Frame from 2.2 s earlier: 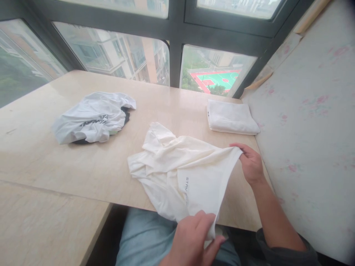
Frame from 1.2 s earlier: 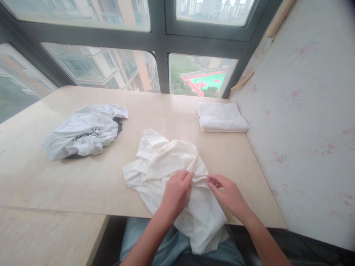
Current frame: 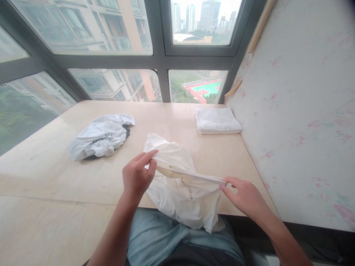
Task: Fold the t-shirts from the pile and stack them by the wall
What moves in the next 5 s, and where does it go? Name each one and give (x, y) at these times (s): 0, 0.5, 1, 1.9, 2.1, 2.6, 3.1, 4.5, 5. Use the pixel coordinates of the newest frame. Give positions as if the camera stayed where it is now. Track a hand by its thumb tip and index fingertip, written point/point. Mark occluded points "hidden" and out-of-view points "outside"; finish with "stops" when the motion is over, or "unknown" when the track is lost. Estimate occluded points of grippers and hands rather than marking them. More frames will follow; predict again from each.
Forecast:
cream "STAY ACTIVE" t-shirt: (180, 186) (187, 179) (180, 169) (176, 172) (177, 172) (178, 172) (176, 176) hidden hidden
left hand: (151, 159)/(157, 153) (150, 129)/(147, 137) (156, 142)/(155, 142) (170, 158)/(170, 161) (166, 156)/(168, 156) (155, 163)/(154, 159) (143, 157)/(145, 155) unknown
right hand: (224, 185)/(223, 188) (233, 149)/(230, 139) (218, 155)/(219, 155) (212, 188)/(207, 185) (215, 186)/(208, 180) (212, 180)/(208, 170) (216, 171)/(216, 172) unknown

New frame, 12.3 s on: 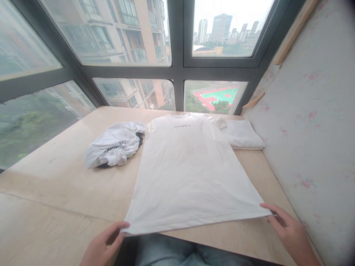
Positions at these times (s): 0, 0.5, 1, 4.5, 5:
cream "STAY ACTIVE" t-shirt: (189, 168) (182, 169) (182, 169) (182, 173) (182, 175)
pile of t-shirts with a white black-printed one on top: (115, 145) (113, 145) (110, 142) stops
left hand: (126, 234)/(129, 227) (134, 153)/(135, 147) (137, 150)/(138, 144) unknown
right hand: (268, 214)/(261, 207) (243, 192)/(240, 185) (215, 191)/(212, 178) (260, 217)/(256, 212) (257, 218)/(257, 219)

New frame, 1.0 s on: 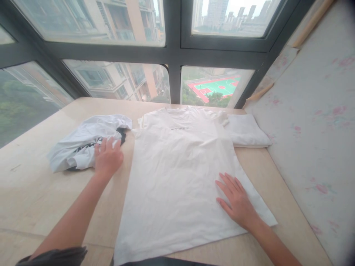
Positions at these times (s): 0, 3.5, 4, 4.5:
cream "STAY ACTIVE" t-shirt: (182, 176) (180, 174) (179, 175) (175, 171)
right hand: (220, 197)/(216, 182) (269, 224)/(262, 215) (265, 224)/(263, 223) (247, 145)/(246, 147)

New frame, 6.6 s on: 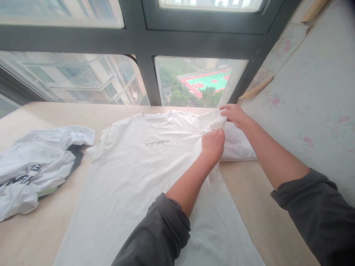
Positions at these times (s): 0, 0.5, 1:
left hand: (217, 140)/(220, 136) (193, 141)/(192, 140) (192, 140)/(189, 141)
right hand: (220, 116)/(218, 110) (191, 111)/(192, 110) (208, 137)/(200, 137)

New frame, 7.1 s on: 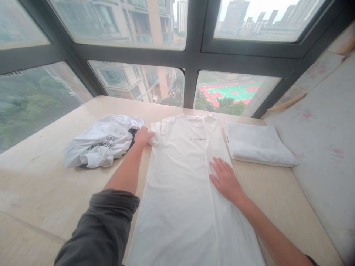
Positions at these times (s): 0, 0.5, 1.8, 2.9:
left hand: (153, 133)/(147, 130) (145, 138)/(142, 136) (144, 131)/(142, 130) (146, 147)/(142, 145)

